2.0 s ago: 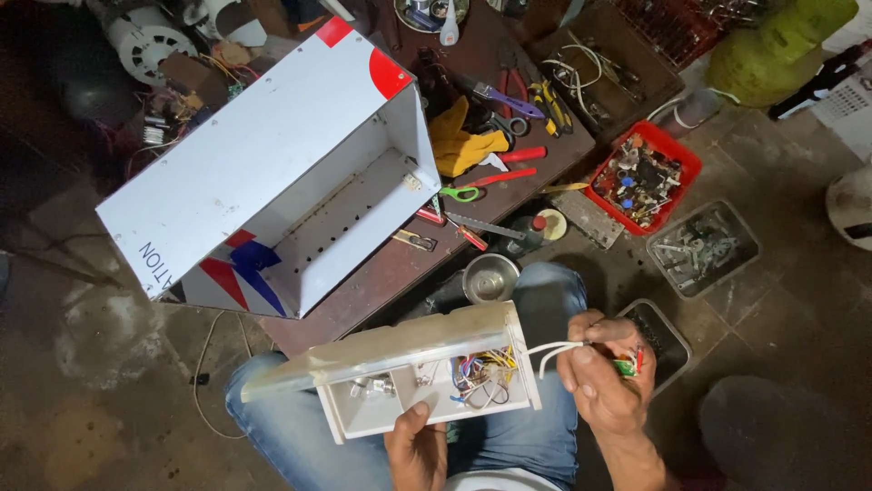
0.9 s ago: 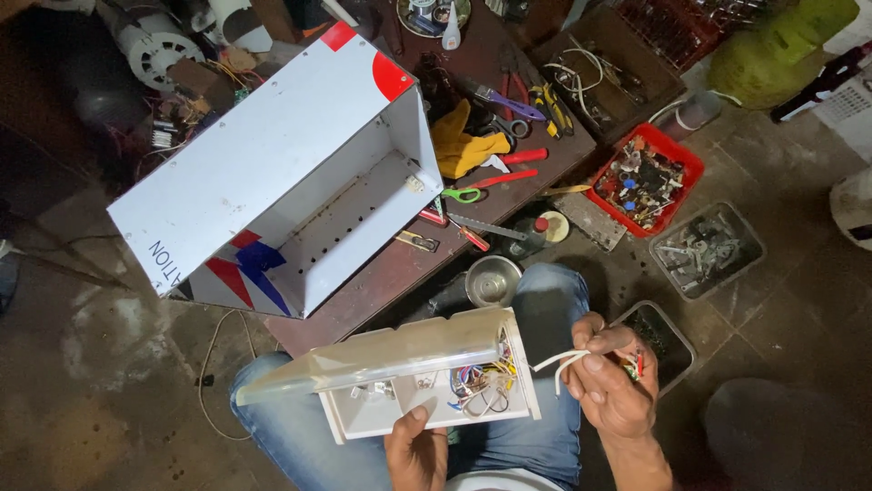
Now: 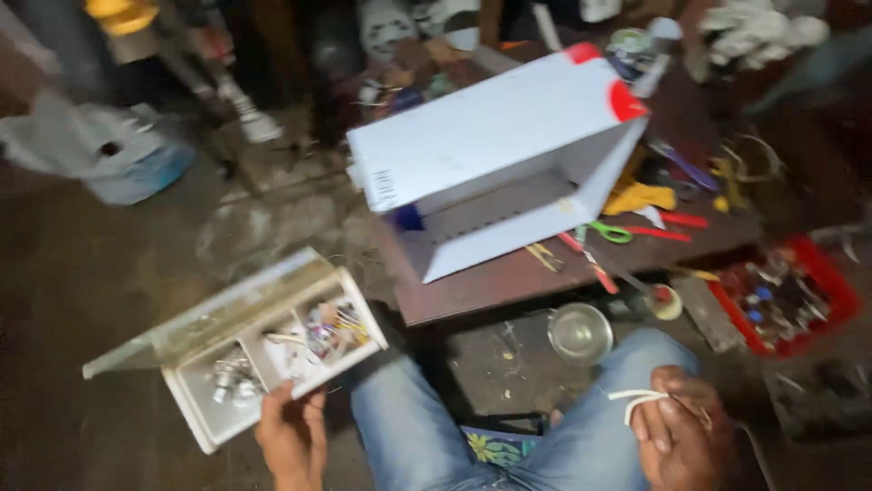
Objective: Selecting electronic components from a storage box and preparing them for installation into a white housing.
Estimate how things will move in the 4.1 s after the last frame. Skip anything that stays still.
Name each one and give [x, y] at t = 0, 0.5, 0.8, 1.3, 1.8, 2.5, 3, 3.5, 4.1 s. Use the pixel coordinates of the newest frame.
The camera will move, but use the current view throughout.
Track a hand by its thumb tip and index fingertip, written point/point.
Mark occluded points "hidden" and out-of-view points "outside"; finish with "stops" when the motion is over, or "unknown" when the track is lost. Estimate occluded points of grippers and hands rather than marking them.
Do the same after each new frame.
white compartment box with clear lid: [272, 357] [296, 281] [313, 310] [341, 296] stops
short white wires: [638, 398] [568, 405] [549, 394] [534, 315] [522, 309] [550, 340] [554, 350] [531, 307] [533, 322]
small component with red and orange wires: [695, 412] [631, 410] [598, 409] [584, 332] [582, 311] [600, 335] [603, 335] [570, 338] [575, 341]
left hand: [282, 390]/[287, 373] [313, 305]/[318, 303] [342, 335]/[347, 321] unknown
right hand: [668, 412]/[676, 390] [598, 419]/[601, 397] [571, 406]/[577, 388] [556, 325]/[558, 309] [546, 314]/[550, 293] [570, 337]/[561, 329] [571, 336]/[560, 328] [537, 344]/[533, 328] [544, 341]/[534, 334]

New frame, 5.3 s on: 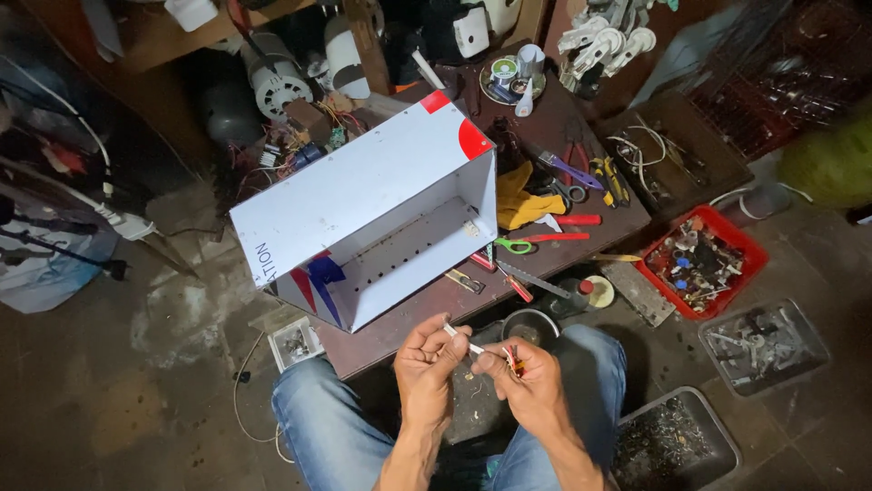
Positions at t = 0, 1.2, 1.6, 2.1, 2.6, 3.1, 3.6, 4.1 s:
short white wires: [461, 338] [462, 336] [463, 337] [463, 341] [489, 380] [487, 381] [458, 350] [451, 344]
small component with red and orange wires: [514, 363] [519, 360] [518, 364] [536, 355] [527, 344] [529, 347] [515, 313] [559, 236]
left hand: [461, 345]/[447, 318] [458, 340]/[446, 315] [464, 347]/[442, 315] [461, 347]/[446, 319] [489, 374]/[484, 366] [491, 368]/[494, 366] [456, 341]/[460, 334] [446, 340]/[451, 329]
right hand: [484, 361]/[483, 363] [492, 359]/[485, 356] [490, 363]/[484, 360] [507, 357]/[496, 337] [497, 350]/[492, 349] [499, 355]/[494, 354] [494, 323]/[491, 294] [557, 245]/[555, 236]

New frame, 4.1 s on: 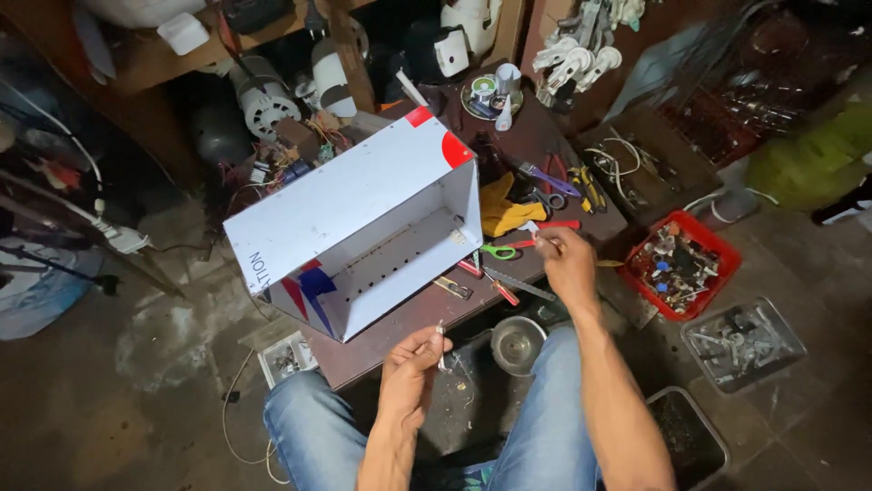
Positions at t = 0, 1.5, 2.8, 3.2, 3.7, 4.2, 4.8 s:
short white wires: [441, 346] [460, 358] [439, 329] [438, 328] [441, 319] [444, 316] [444, 312]
small component with red and orange wires: [540, 237] [522, 232] stops
left hand: [437, 343]/[441, 332] [463, 347]/[470, 349] [460, 341]/[444, 315] [456, 341]/[432, 324] [455, 335]/[434, 320] stops
right hand: [540, 247]/[537, 238] [476, 341]/[466, 341] [470, 344]/[466, 333] [473, 344]/[467, 336] [474, 348]/[468, 340] [475, 336]/[471, 332] [474, 333]/[473, 329]

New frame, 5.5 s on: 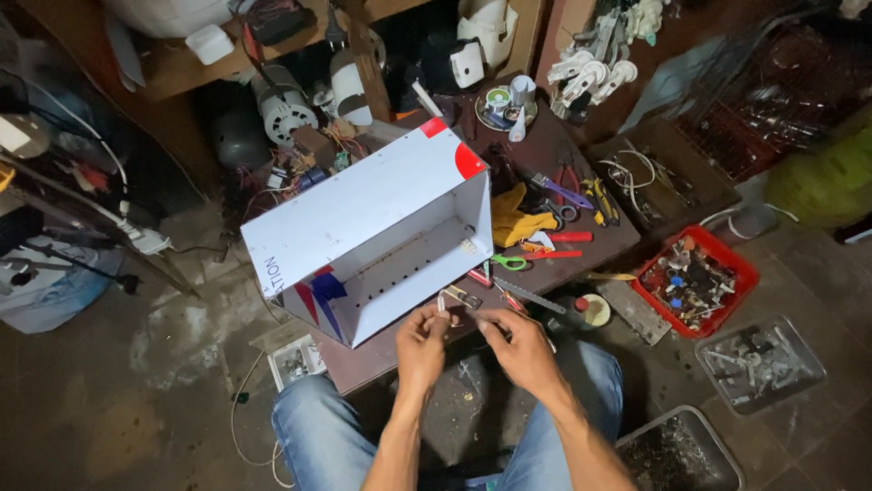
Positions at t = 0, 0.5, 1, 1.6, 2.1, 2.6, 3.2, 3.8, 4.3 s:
short white wires: [443, 307] [458, 313] [473, 288] [472, 293] [472, 293] [472, 293] hidden hidden hidden
white housing with red and blue markings: [375, 232] [375, 232] [375, 232] [373, 231] [362, 229] [345, 233] [341, 245] [341, 247] [325, 268]
left hand: [445, 317]/[448, 311] [465, 321]/[458, 308] [405, 326]/[397, 319] [336, 309]/[264, 267] [308, 297]/[265, 259] [273, 335]/[247, 281] [264, 346]/[240, 297] [259, 349]/[251, 297] [241, 364]/[237, 314]
right hand: [483, 328]/[476, 321] [462, 316]/[462, 311] [473, 298]/[479, 289] [476, 298]/[471, 299] [500, 260]/[500, 246] [514, 260]/[496, 256] [520, 272]/[517, 257] [520, 276]/[514, 253] [519, 298]/[516, 264]

